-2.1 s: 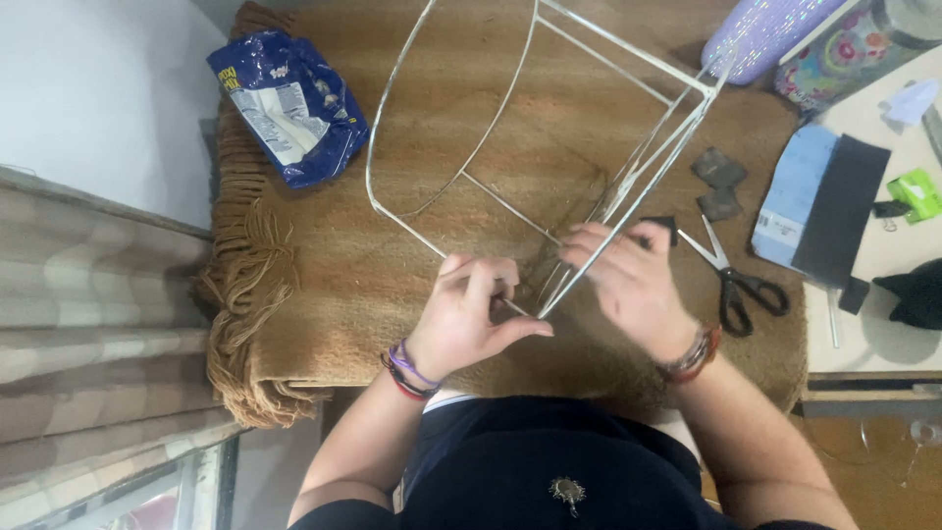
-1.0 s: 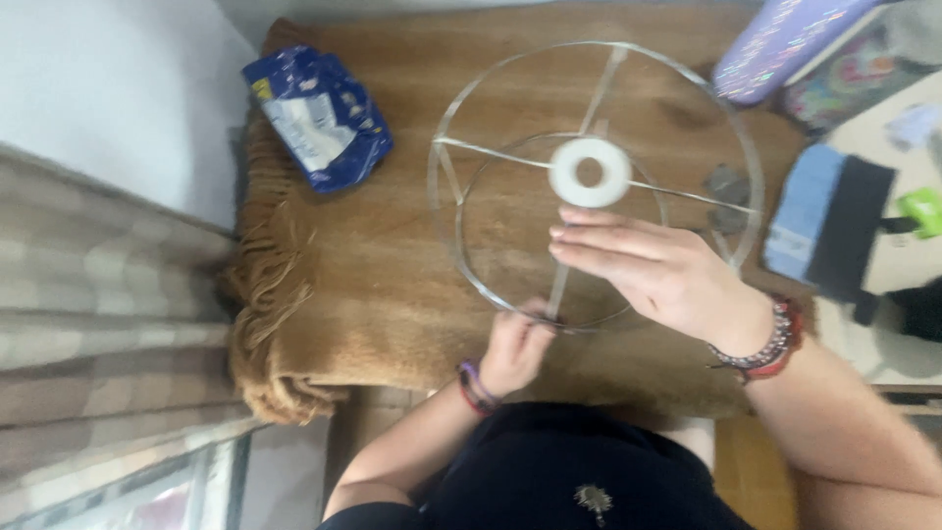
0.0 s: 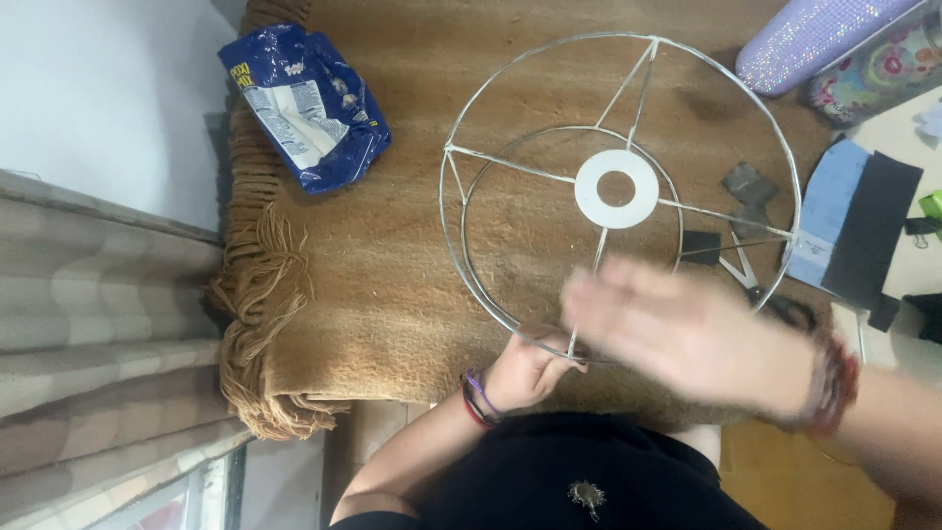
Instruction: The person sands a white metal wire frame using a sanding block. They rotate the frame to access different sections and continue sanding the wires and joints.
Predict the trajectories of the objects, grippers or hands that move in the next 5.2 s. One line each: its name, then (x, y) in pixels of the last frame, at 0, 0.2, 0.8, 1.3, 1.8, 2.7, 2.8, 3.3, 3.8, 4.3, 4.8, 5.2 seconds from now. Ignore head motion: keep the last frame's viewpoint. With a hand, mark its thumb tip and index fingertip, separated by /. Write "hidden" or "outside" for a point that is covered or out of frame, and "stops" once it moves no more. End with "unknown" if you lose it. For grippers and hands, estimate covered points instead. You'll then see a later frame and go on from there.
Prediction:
small blue-backed sandpaper piece: hidden hidden (718, 356) (572, 279) (590, 228) (578, 265) (564, 283) (571, 269) (588, 265) (595, 266) (582, 286) (564, 303)
left hand: (575, 361)/(585, 369) (577, 359)/(584, 366) (563, 359)/(559, 332) (580, 360)/(522, 340) (574, 363)/(515, 345) (571, 361)/(506, 348) (574, 360)/(510, 349) (575, 361)/(511, 349) (577, 360)/(514, 347) (577, 364)/(516, 350) (571, 370)/(512, 354) (577, 362)/(518, 348)
right hand: (611, 341)/(574, 318) (626, 288)/(583, 277) (737, 398)/(738, 369) (576, 344)/(555, 318) (607, 275)/(573, 260) (621, 330)/(562, 312) (607, 313)/(561, 320) (602, 329)/(558, 306) (616, 254)/(576, 235) (630, 249)/(571, 236) (597, 261)/(569, 274) (582, 287)/(553, 284)

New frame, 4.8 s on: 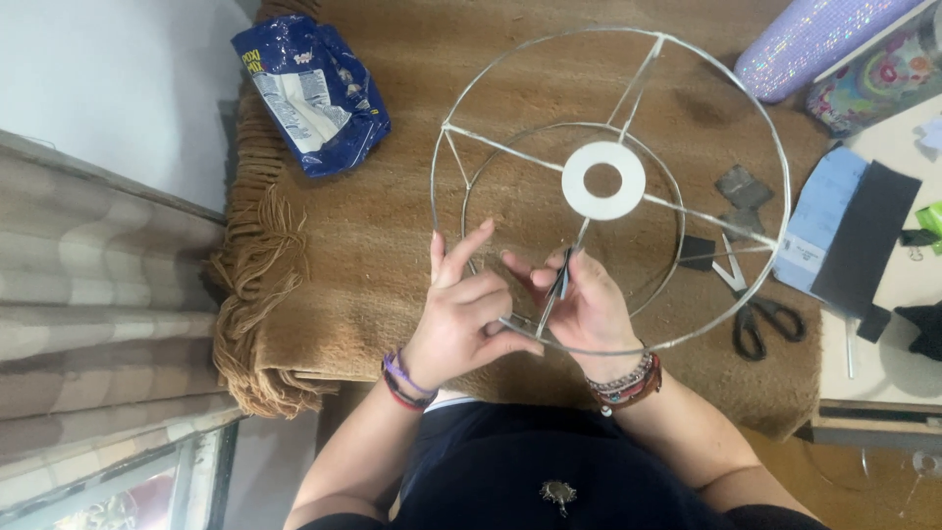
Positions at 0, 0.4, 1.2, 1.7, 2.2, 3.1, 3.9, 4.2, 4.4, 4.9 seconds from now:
white wire lampshade frame: (598, 199) (595, 198) (597, 196) (597, 194) (597, 195) (598, 194) (593, 187) (596, 190) (582, 169) (584, 168)
small blue-backed sandpaper piece: (564, 274) (549, 293) (555, 305) (572, 285) (555, 304) (556, 299) (585, 224) (584, 265) (614, 277) (671, 294)
left hand: (545, 352)/(491, 335) (551, 343)/(496, 329) (548, 343)/(489, 330) (552, 345)/(492, 333) (548, 344)/(488, 329) (552, 339)/(489, 330) (551, 332)/(488, 328) (557, 337)/(499, 329) (598, 329)/(544, 317) (573, 308)/(552, 274)
right hand: (580, 251)/(551, 261) (567, 277)/(539, 274) (541, 302)/(538, 306) (544, 287)/(554, 291) (533, 307)/(543, 318) (536, 303)/(554, 325) (598, 200)/(572, 245) (573, 258)/(572, 290) (602, 266)/(593, 295) (657, 290)/(655, 296)

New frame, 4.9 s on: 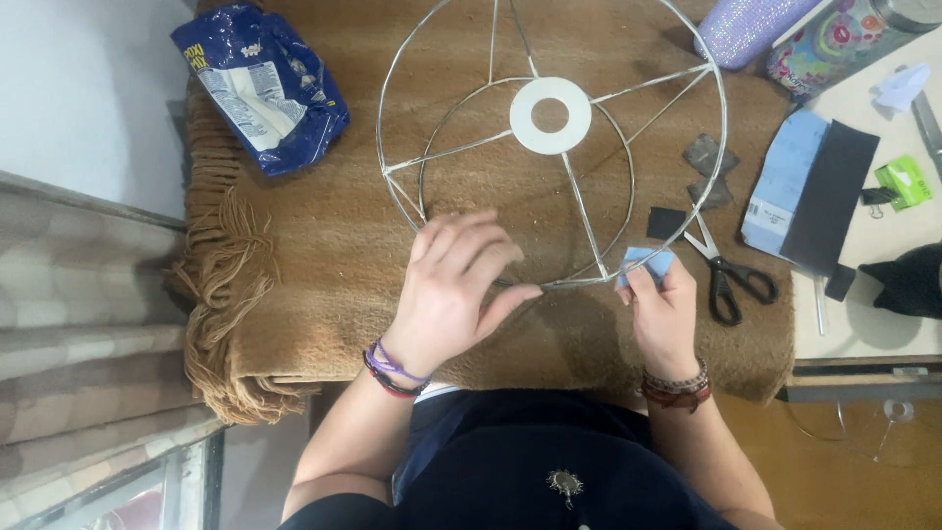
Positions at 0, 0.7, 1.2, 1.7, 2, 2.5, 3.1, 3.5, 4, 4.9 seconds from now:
white wire lampshade frame: (545, 144) (491, 130) (486, 131) (487, 131) (486, 131) (483, 129) (485, 130) (501, 132) (502, 134) (495, 151)
small blue-backed sandpaper piece: (643, 266) (672, 269) (656, 245) (555, 252) (559, 248) (567, 240) (685, 190) (679, 200) (672, 211) (663, 238)
left hand: (543, 290)/(520, 256) (459, 255)/(426, 264) (570, 285)/(579, 228) (528, 272)/(510, 267) (530, 274)/(509, 269) (531, 271)/(505, 266) (535, 270)/(509, 270) (558, 272)/(542, 272) (560, 275)/(523, 287) (580, 309)/(559, 281)
right hand: (629, 264)/(628, 270) (662, 265)/(648, 285) (654, 268)/(652, 224) (567, 267)/(548, 252) (586, 253)/(564, 243) (595, 247)/(565, 242) (704, 195)/(686, 191) (589, 253)/(575, 240) (731, 220)/(675, 203) (677, 252)/(660, 236)

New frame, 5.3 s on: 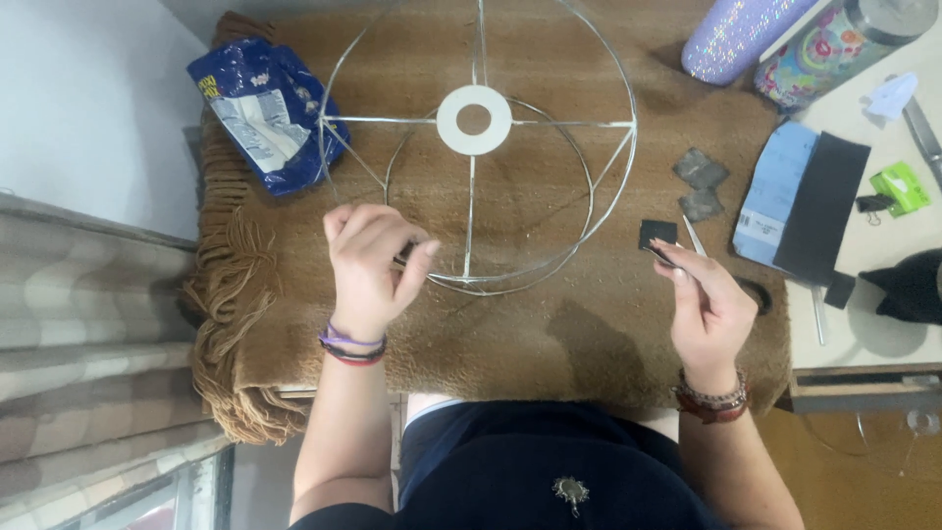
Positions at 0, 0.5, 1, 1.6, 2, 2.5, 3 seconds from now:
white wire lampshade frame: (478, 144) (479, 138) (478, 146) (482, 143) (476, 140) (474, 169) (466, 190)
small blue-backed sandpaper piece: (661, 255) (644, 239) (560, 255) (552, 265) (565, 254) (614, 258) (586, 310)
left hand: (439, 244)/(427, 251) (455, 273)/(447, 276) (527, 274)/(510, 268) (529, 271)/(510, 277) (528, 268)/(504, 276) (476, 183)/(461, 170) (404, 138)/(356, 49)
right hand: (681, 264)/(663, 252) (651, 243)/(648, 226) (572, 253)/(555, 241) (566, 284)/(555, 263) (579, 276)/(566, 250) (638, 269)/(618, 248) (603, 310)/(593, 292)

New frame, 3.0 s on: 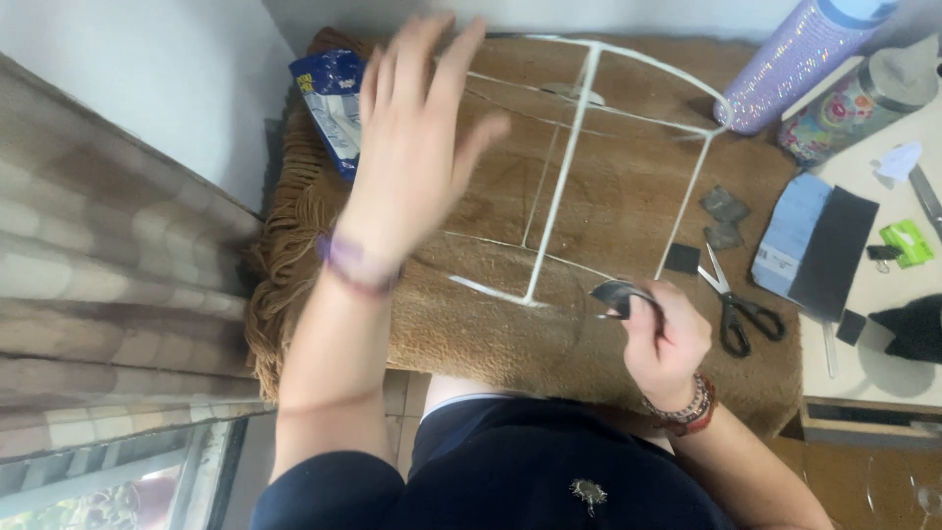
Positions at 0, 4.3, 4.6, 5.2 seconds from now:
white wire lampshade frame: (545, 169) (591, 145) (529, 102) (553, 159)
small blue-backed sandpaper piece: (623, 299) (697, 158) (634, 213) (605, 267)
left hand: (503, 122)/(483, 48) (602, 301)/(564, 267) (588, 287)/(568, 266) (568, 329)/(568, 330)
right hand: (639, 298)/(630, 284) (712, 164)/(686, 151) (661, 221)/(641, 205) (617, 275)/(597, 258)

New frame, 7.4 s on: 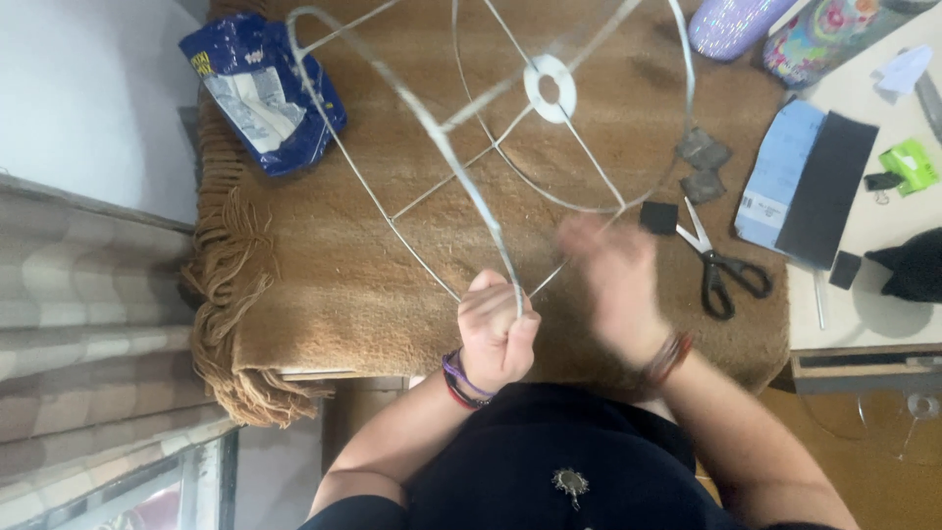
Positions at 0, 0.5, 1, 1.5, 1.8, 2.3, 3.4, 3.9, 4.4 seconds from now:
white wire lampshade frame: (493, 125) (663, 182) (713, 235) (622, 165) (578, 162) (583, 164) (554, 127) (558, 120) (542, 116)
small blue-backed sandpaper piece: hidden (570, 281) (559, 286) (486, 247) hidden hidden hidden hidden hidden
left hand: (533, 313)/(525, 339) (611, 368)/(572, 344) (535, 188)/(514, 149) (402, 186)/(441, 201) (384, 200)/(418, 216) (391, 209)/(425, 226) (362, 208)/(390, 223) (363, 210)/(390, 226) (356, 206)/(381, 222)
right hand: (594, 263)/(562, 239) (579, 290)/(569, 273) (567, 284)/(559, 279) (501, 242)/(482, 238) (485, 268)/(467, 262) (499, 291)/(465, 278) (510, 263)/(481, 247) (506, 281)/(471, 266) (504, 300)/(470, 271)

